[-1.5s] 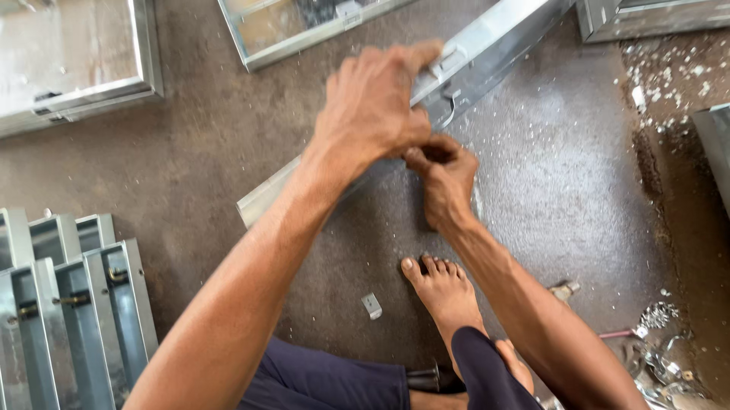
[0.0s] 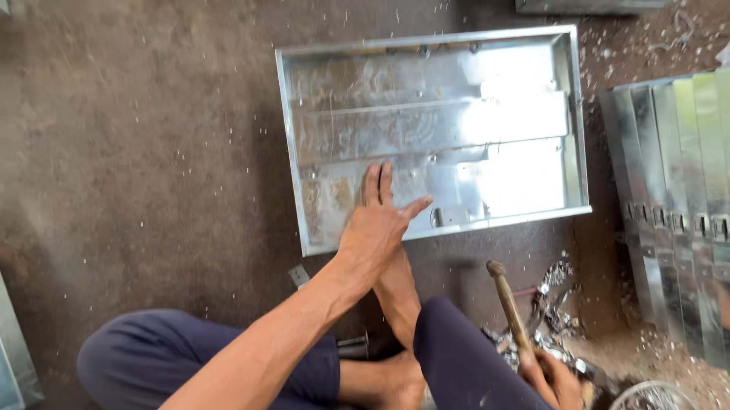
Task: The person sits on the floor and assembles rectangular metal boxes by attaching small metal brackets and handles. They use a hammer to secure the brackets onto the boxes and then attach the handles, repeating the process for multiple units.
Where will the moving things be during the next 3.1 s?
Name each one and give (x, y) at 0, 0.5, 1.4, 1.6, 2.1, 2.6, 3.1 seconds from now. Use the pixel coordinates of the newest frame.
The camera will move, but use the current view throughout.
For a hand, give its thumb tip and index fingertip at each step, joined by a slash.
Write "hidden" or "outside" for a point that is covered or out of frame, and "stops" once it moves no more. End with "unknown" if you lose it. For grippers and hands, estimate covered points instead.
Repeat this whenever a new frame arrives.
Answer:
rectangular sheet metal box: (431, 137) (432, 140) (428, 129) (416, 106) (415, 129) stops
wooden-handled hammer: (513, 317) (444, 217) (499, 305) (478, 298) (483, 303) (489, 308) (489, 308)
small metal bracket: (299, 276) (299, 276) (299, 276) (299, 276) (299, 276) (336, 266) (393, 246)
left hand: (389, 215)/(430, 193) (395, 210)/(417, 192) (375, 221)/(413, 184) (346, 181)/(390, 156) (292, 275)/(330, 252) (324, 266)/(337, 253) (392, 249)/(395, 235)
right hand: (521, 344)/(530, 334) (475, 259)/(475, 275) (506, 339)/(511, 332) (482, 318)/(488, 294) (377, 200)/(396, 193) (572, 275)/(582, 268) (569, 259)/(576, 255)

